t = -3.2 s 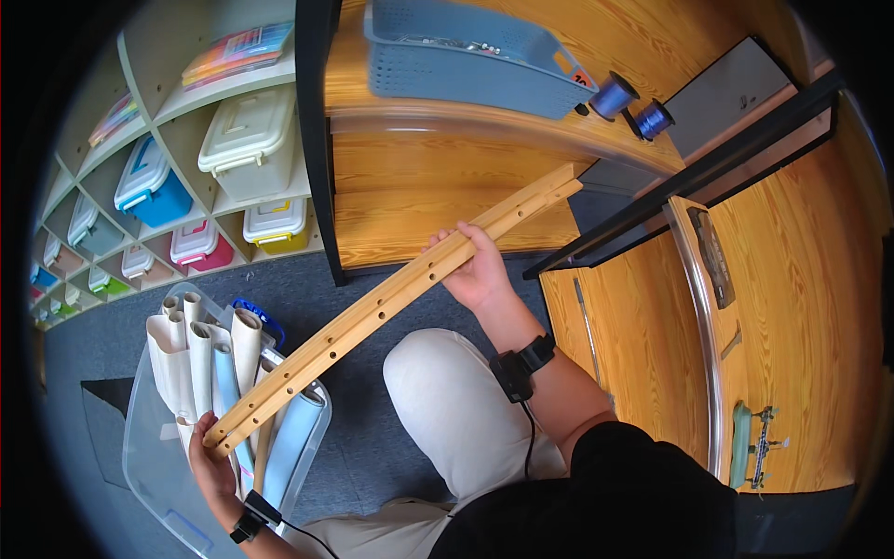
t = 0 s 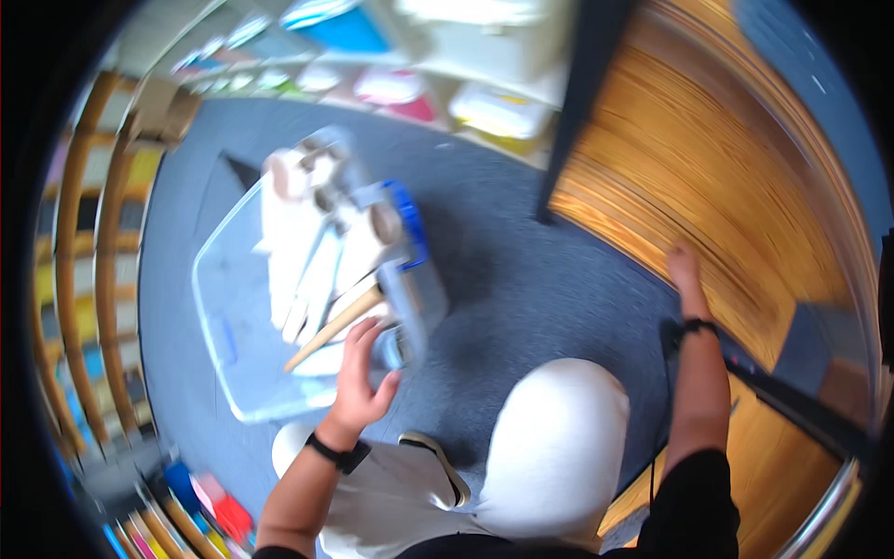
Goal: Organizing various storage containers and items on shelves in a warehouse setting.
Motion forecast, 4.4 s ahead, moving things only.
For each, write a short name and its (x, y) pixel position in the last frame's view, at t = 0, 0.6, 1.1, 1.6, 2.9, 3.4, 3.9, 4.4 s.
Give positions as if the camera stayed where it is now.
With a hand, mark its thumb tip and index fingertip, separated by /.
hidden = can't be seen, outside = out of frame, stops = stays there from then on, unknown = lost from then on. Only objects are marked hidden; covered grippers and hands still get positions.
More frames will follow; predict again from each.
brown cardboard tube: (335, 326) (335, 326) (307, 370) (243, 337) (353, 345) (274, 373) stops
large white paper roll: (323, 281) (323, 281) (323, 281) (323, 281) (340, 280) (313, 281) (350, 263) (344, 266)
white paper roll with pink ribbon: (373, 302) (373, 302) (373, 302) (373, 302) (373, 302) (373, 302) (443, 272) (470, 220)
left hand: (394, 372)/(380, 331) (353, 276)/(365, 272) (406, 322)/(405, 305) (309, 283)/(298, 276) (410, 301)/(418, 294) (320, 253)/(361, 235) (337, 255)/(353, 243) (330, 261)/(343, 252)
right hand: (669, 253)/(671, 252) (438, 309)/(430, 273) (429, 310)/(421, 280) (469, 347)/(475, 327) (436, 205)/(425, 192) (380, 241)/(377, 228) (487, 228)/(501, 200) (586, 123)/(588, 82)

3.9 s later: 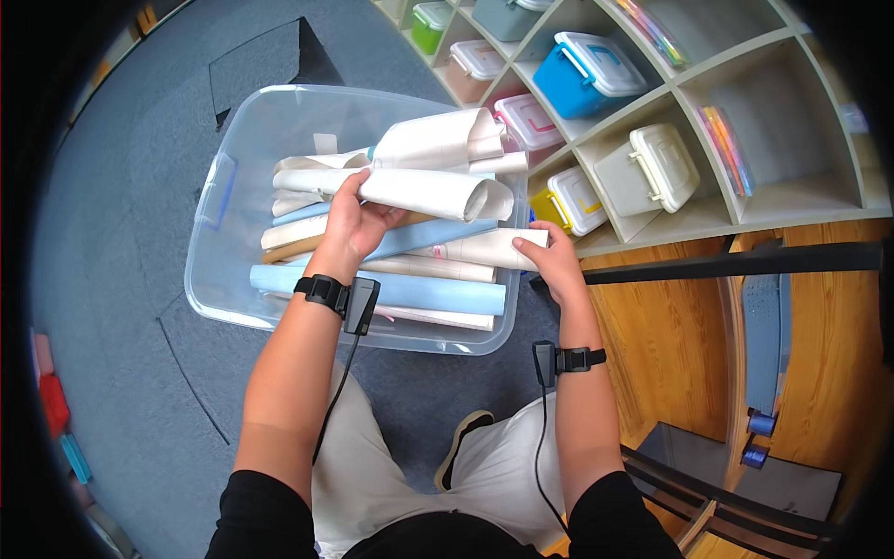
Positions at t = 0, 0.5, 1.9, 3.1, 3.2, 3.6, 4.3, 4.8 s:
large white paper roll: (398, 189) (388, 187) (418, 230) (464, 181) (467, 182) (465, 182) (516, 4) (323, 111)
white paper roll with pink ribbon: (447, 250) (562, 232) (430, 207) (464, 155) (467, 158) (466, 159) outside (364, 75)
pair of white paper rolls with pink ribbon and teal tape: (416, 316) (416, 316) (416, 316) (434, 263) (435, 257) (431, 245) (329, 133) (319, 186)
left hand: (368, 172)/(382, 173) (355, 172)/(369, 173) (421, 214)/(429, 214) (414, 285)/(433, 221) (413, 284)/(432, 221) (417, 265)/(432, 218) (206, 19)/(229, 11) (148, 39)/(184, 19)
right hand: (517, 239)/(528, 225) (681, 237)/(687, 219) (510, 254)/(509, 239) (545, 218)/(530, 205) (546, 218)/(529, 203) (543, 218)/(524, 202) (661, 243)/(668, 208) (551, 260)/(536, 219)

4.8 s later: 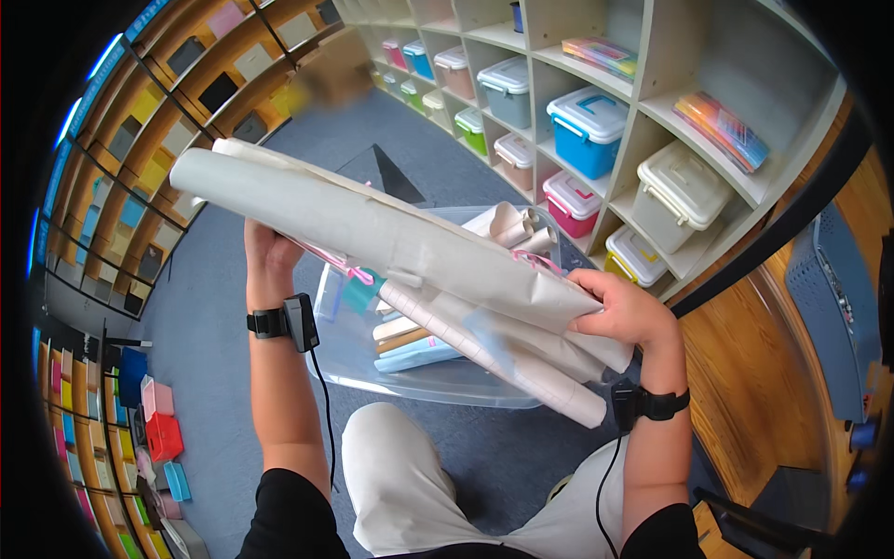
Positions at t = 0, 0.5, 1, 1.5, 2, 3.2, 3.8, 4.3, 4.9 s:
large white paper roll: (398, 249) (567, 294) (665, 375) (688, 395) (731, 330) (734, 364) stops
white paper roll with pink ribbon: (419, 217) (592, 242) (683, 339) (696, 370) (741, 323) (734, 332) (734, 332) hidden hidden
pair of white paper rolls with pink ribbon and teal tape: (405, 300) (630, 373) (725, 393) (727, 414) (752, 361) (721, 358) (707, 368) (677, 376) (677, 376)
light blue paper roll: (426, 354) (426, 354) (426, 354) (426, 354) (426, 354) (426, 354) (426, 354) (426, 354) (461, 352)
left hand: (257, 207)/(279, 192) (492, 177)/(515, 172) (677, 281)/(681, 277) (653, 316)/(662, 310) (706, 251)/(711, 250) (645, 356)/(643, 359) (493, 366)/(498, 359) (506, 401)/(506, 387) (481, 316)/(488, 321)
right hand: (577, 327)/(562, 296) (729, 389)/(729, 367) (730, 440)/(730, 434) (748, 463)/(745, 449) (767, 425)/(770, 409) (703, 372)/(695, 377) (692, 370)/(678, 373) (682, 378)/(678, 379) (549, 349)/(542, 316)

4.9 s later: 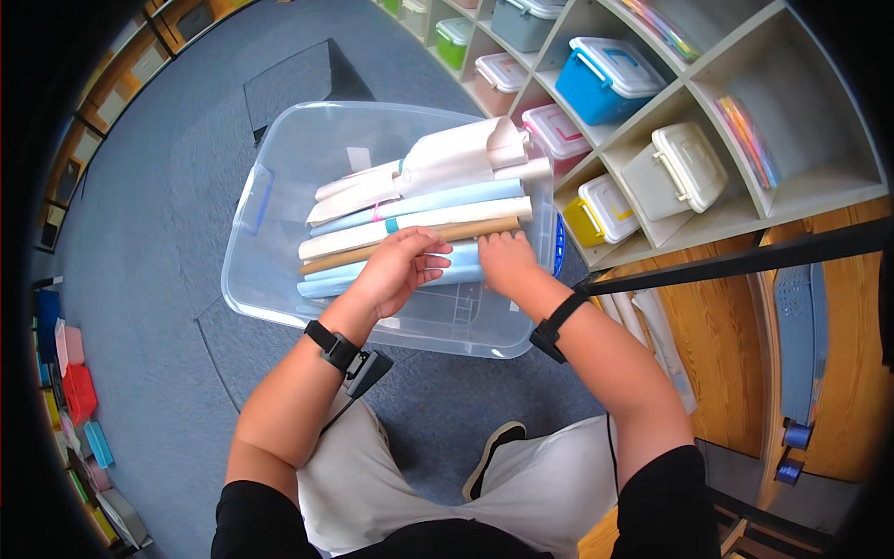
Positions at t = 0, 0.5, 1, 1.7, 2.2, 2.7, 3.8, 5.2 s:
loosely rolled white paper bundle: (426, 168) (424, 169) (419, 185) (378, 154) (335, 189) (360, 195) (347, 148) (691, 385)
light blue paper roll: (412, 275) (390, 263) stops
left hand: (434, 234)/(441, 241) (445, 227)/(452, 232) (444, 234)/(450, 239) (379, 195)/(370, 179) (383, 207)/(365, 163) (388, 205)/(378, 183) (367, 204)/(308, 154) (426, 201)/(435, 184)
right hand: (491, 284)/(489, 246) (519, 159)/(543, 149) (503, 146)/(540, 150) (438, 138)/(451, 123) (343, 213)/(347, 192) (404, 206)/(430, 137) (410, 130)/(427, 121) (719, 470)/(723, 469)

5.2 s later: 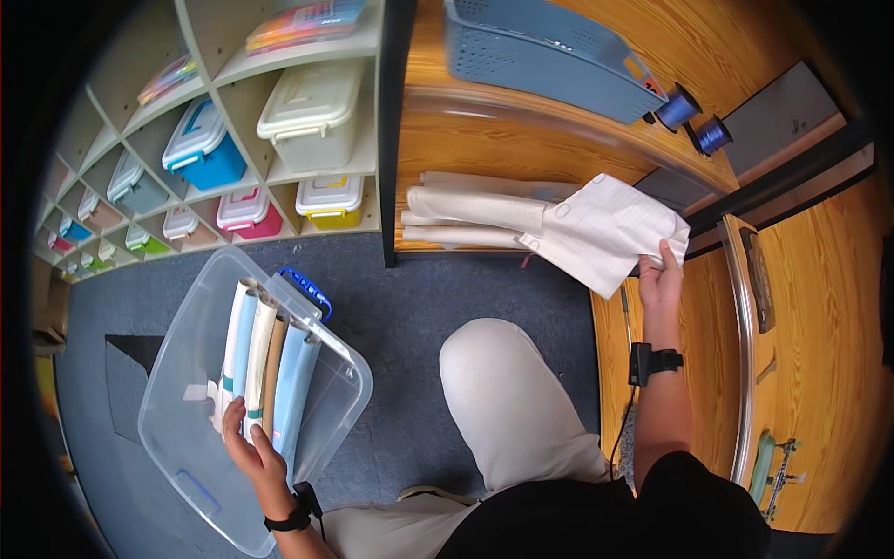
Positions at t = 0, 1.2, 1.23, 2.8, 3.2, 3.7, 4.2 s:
loosely rolled white paper bundle: (559, 226) (517, 208) (518, 208) (481, 304) stops
cream paper roll with teal tape: (257, 370) (257, 370) (257, 370) (291, 430) (278, 463) (286, 484) (266, 481)
white paper roll with teal tape: (232, 349) (232, 349) (232, 349) (232, 349) (232, 349) (250, 400) (227, 462)
left hand: (251, 424)/(241, 406) (269, 446)/(258, 433) (269, 446)/(258, 432) (342, 382)/(319, 376) (304, 424)/(279, 409) (313, 439)/(289, 426) (276, 465)/(248, 456)
right hand: (665, 240)/(667, 232) (567, 223)/(554, 230) (565, 225)/(552, 232) (313, 319)/(316, 301) (268, 306)/(266, 293) (271, 309)/(265, 290) (219, 460)/(213, 447)

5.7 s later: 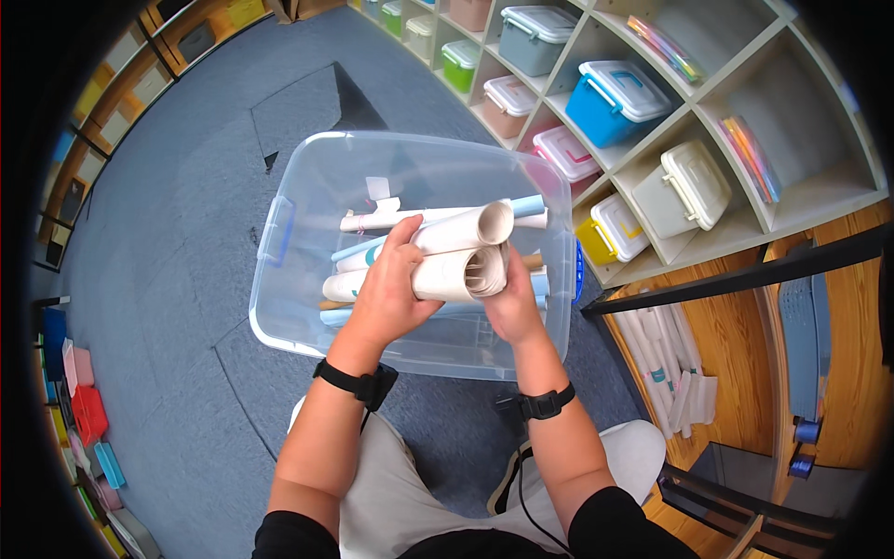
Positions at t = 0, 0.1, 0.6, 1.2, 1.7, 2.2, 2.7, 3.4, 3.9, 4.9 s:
cream paper roll with teal tape: (412, 279) (411, 280) (398, 269) (625, 273) (685, 406) (692, 369) (675, 334) (671, 343) (671, 343) hidden
white paper roll with teal tape: (426, 239) (425, 239) (399, 237) (675, 233) (703, 395) (714, 357) (695, 327) (693, 333) (693, 333) hidden
slim white paper roll with teal tape: (454, 284) (453, 283) (420, 271) (642, 288) (672, 418) (683, 369) (668, 338) (665, 345) hidden hidden
light blue paper roll: (440, 305) (440, 305) (440, 305) (440, 305) (440, 305) (440, 305) (440, 305) (440, 305) (440, 305) (424, 314)
left hand: (445, 289)/(430, 238) (447, 292)/(423, 233) (438, 276)/(415, 223) (398, 223)/(400, 185) (465, 253)/(467, 229) (486, 304)/(490, 270) (444, 283)/(444, 258) (444, 281)/(442, 260) (456, 335)/(461, 313) (547, 365)/(531, 357)
right hand: (473, 275)/(485, 226) (456, 301)/(470, 236) (418, 263)/(435, 222) (766, 327)/(762, 306) (732, 490)/(735, 485) (730, 446)/(729, 439) (709, 403)/(691, 407) (672, 371)/(662, 375) (639, 391)/(637, 390) (529, 311)/(522, 299)

